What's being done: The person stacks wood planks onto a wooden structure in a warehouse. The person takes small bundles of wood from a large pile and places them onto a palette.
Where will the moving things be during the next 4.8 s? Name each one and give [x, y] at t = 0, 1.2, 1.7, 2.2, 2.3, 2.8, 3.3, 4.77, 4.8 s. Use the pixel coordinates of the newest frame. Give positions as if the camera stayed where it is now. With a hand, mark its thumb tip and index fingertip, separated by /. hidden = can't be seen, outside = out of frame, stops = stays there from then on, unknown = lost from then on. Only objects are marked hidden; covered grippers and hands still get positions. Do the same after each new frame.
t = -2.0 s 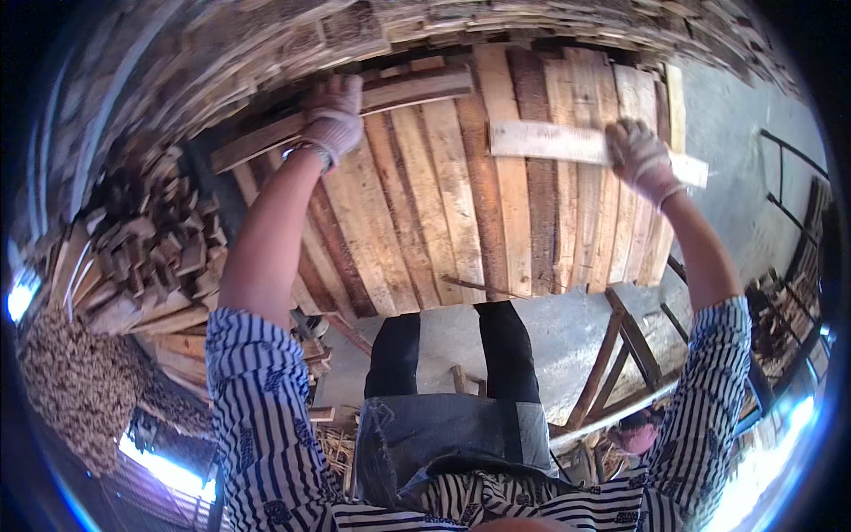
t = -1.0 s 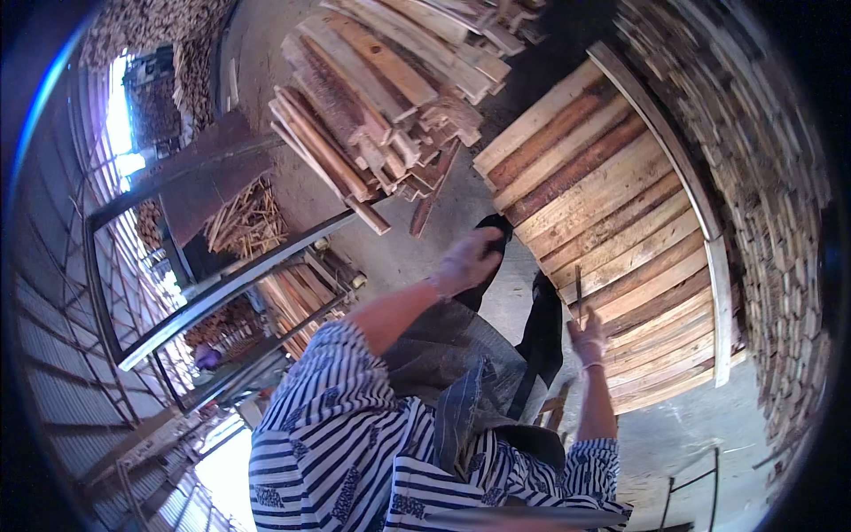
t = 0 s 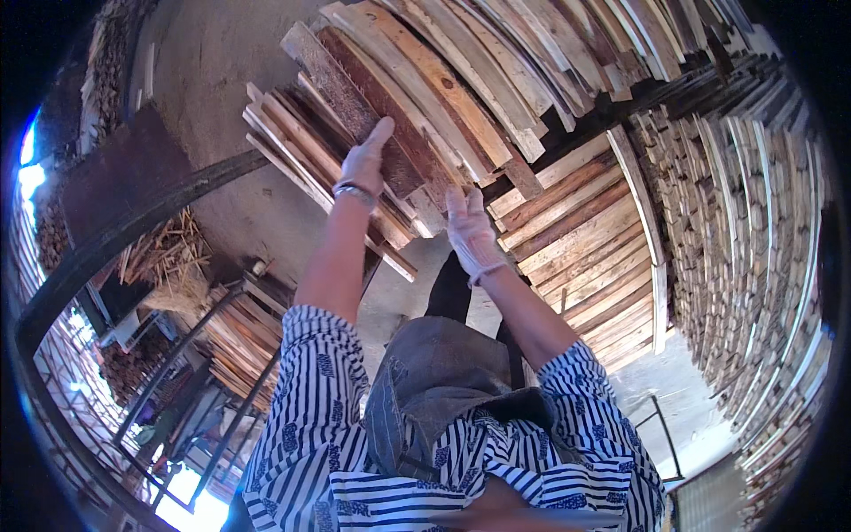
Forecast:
tan wooden slat with bark: [352, 113] [480, 283] [588, 307] [573, 286] [579, 287] [536, 274] [515, 268] stops
light orange wooden slat: [399, 113] [526, 335] [670, 446] [617, 372] [627, 369] [615, 363] [594, 353] [570, 381] [570, 381]
left hand: [394, 118]/[384, 127] [489, 279]/[503, 277] [598, 372]/[607, 343] [561, 290]/[577, 279] [569, 305]/[578, 283] [550, 288]/[557, 279] [522, 268]/[529, 261] [276, 221]/[273, 232] [272, 219]/[276, 231]
right hand: [443, 199]/[463, 184] [497, 302]/[503, 257] [594, 384]/[630, 361] [582, 330]/[609, 309] [585, 331]/[610, 309] [591, 354]/[608, 345] [578, 351]/[584, 340] [423, 332]/[440, 295] [410, 320]/[430, 278]

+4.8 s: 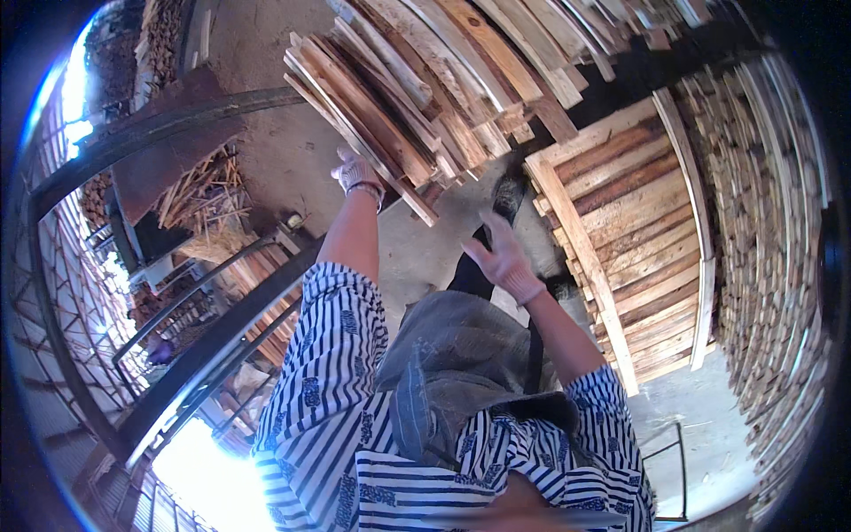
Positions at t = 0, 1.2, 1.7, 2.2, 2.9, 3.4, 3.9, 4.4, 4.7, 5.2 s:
bundle of mixed wooden planks: [362, 117] [387, 66] [415, 134] [469, 218] [641, 397] [640, 332] [667, 270] [648, 270] [646, 274] [661, 246]
left hand: [354, 147]/[352, 163] [374, 95]/[405, 91] [407, 164]/[442, 165] [454, 232]/[480, 231] [631, 351]/[632, 347] [662, 290]/[644, 295] [666, 273]/[651, 222] [642, 209]/[631, 192] [643, 214]/[634, 169] [642, 207]/[633, 152]
right hand: [471, 244]/[493, 213] [423, 55]/[459, 32] [503, 190]/[526, 152] [504, 242]/[521, 197] [672, 375]/[637, 367] [659, 319]/[644, 313] [643, 289]/[665, 297] [646, 314]/[668, 331] [648, 321]/[673, 338] [607, 249]/[638, 257]

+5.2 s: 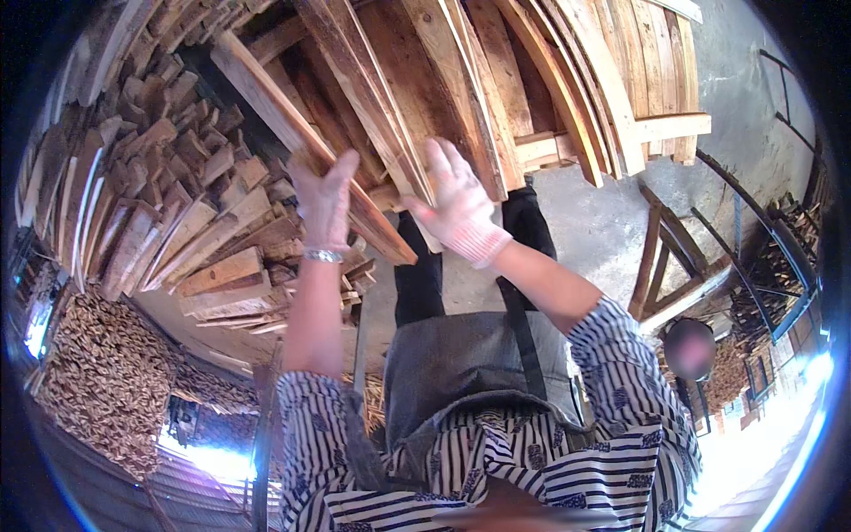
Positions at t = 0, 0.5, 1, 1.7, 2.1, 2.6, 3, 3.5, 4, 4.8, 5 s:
bundle of mixed wooden planks: [425, 100] [442, 108] [464, 86] [417, 85] [382, 84] [369, 93] [399, 85] [385, 84] [336, 107] [348, 101] [338, 97]
narrow wooden strip: [392, 140] [527, 121] [629, 99] [635, 61] stops
left hand: [357, 151]/[306, 144] [386, 146]/[336, 139] [406, 118]/[359, 115] [337, 121]/[310, 115] [334, 121]/[314, 116] [333, 121]/[310, 118] [323, 126]/[303, 127] [330, 122]/[310, 119] [314, 119]/[302, 124] [308, 129]/[308, 136] [316, 122]/[306, 125]
right hand: [411, 195]/[438, 138] [514, 167]/[551, 111] [617, 105]/[649, 85] [421, 131]/[449, 74] [340, 142]/[358, 97] [361, 123]/[393, 86] [416, 84]/[460, 36] [408, 100]/[459, 63] [342, 131]/[382, 77] [412, 86]/[440, 51] [548, 80]/[582, 42]

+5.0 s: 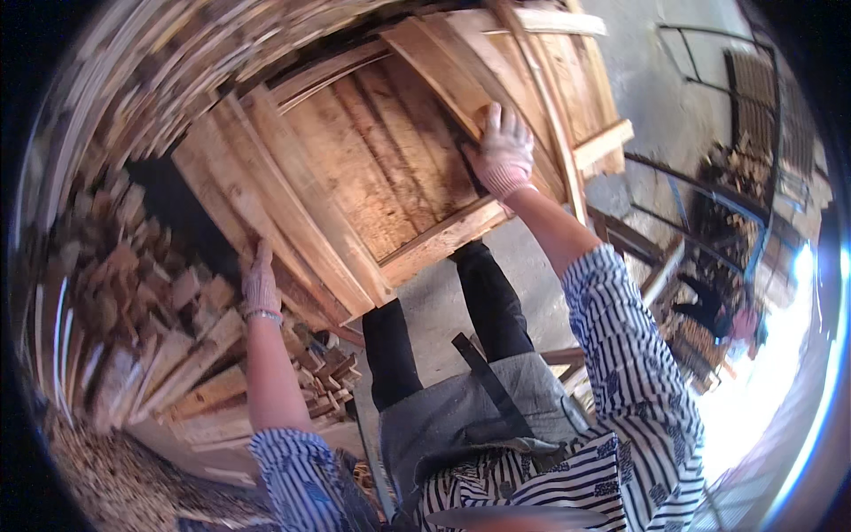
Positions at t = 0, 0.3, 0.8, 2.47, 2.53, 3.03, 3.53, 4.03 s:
bundle of mixed wooden planks: [279, 206] [291, 201] [281, 201] [296, 197] [297, 192] [295, 195] [294, 196] [300, 194]
left hand: [265, 236]/[254, 239] [271, 234]/[251, 244] [302, 201]/[261, 219] [295, 205]/[247, 220] [282, 214]/[238, 236] [284, 213]/[228, 231] [290, 209]/[230, 227] [301, 209]/[237, 227]
right hand: [473, 145]/[497, 99] [478, 141]/[499, 107] [365, 195]/[375, 162] [351, 182]/[367, 146] [357, 180]/[374, 140] [532, 127]/[545, 78] [339, 196]/[386, 145] [339, 202]/[372, 152]

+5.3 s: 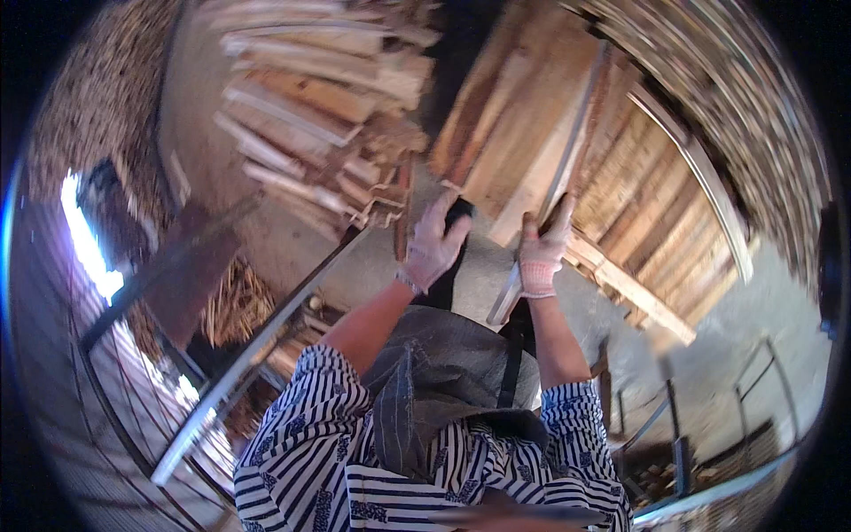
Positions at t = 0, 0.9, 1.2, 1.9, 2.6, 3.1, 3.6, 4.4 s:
narrow wooden strip: [565, 180] [470, 116] stops
bundle of tan wooden planks: [299, 117] [261, 128] [250, 117] [278, 162] [489, 380] [618, 352] [664, 305] [651, 203]
left hand: [463, 222]/[451, 192] [284, 144]/[314, 155] [301, 132]/[304, 151] [303, 196]/[324, 189] [514, 373]/[559, 355] [623, 299]/[625, 293] [663, 290]/[653, 271] [581, 213]/[544, 155]
right hand: [531, 214]/[575, 194] [339, 141]/[386, 127] [313, 130]/[359, 105] [356, 179]/[377, 176] [581, 392]/[577, 356] [658, 317]/[627, 307] [673, 299]/[685, 270] [656, 255]/[703, 241]

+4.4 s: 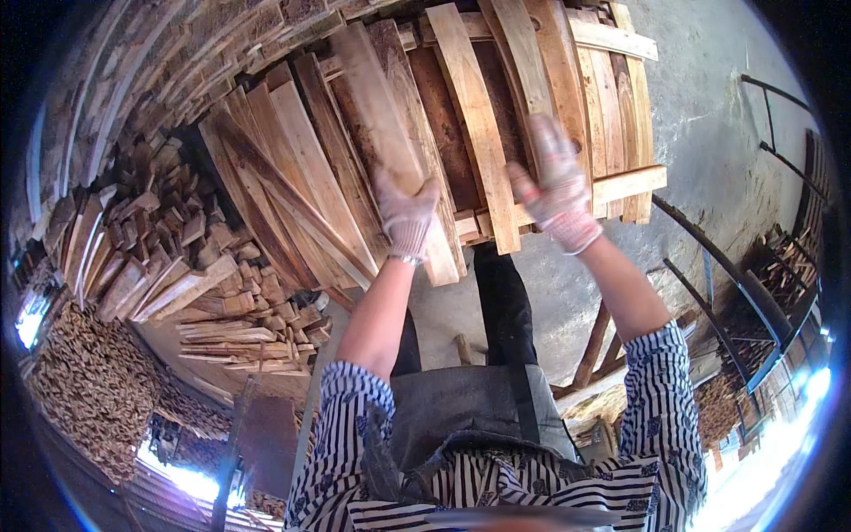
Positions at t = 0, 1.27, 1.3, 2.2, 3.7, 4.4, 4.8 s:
bundle of tan wooden planks: [459, 133] [525, 79] [528, 81] [395, 134] stops
bundle of pale wooden planks: [239, 348] hidden hidden hidden [234, 362] [221, 360] [222, 350]
left hand: [438, 181]/[376, 168] [331, 201]/[273, 180] [329, 201]/[272, 180] [337, 202]/[277, 177] [253, 353]/[264, 348] [242, 343]/[258, 344] [244, 329]/[264, 333]
right hand: [506, 167]/[538, 111] [495, 128]/[543, 84] [506, 133]/[551, 86] [467, 127]/[504, 78] [253, 341]/[241, 303] [245, 355]/[237, 308] [231, 338]/[230, 300]

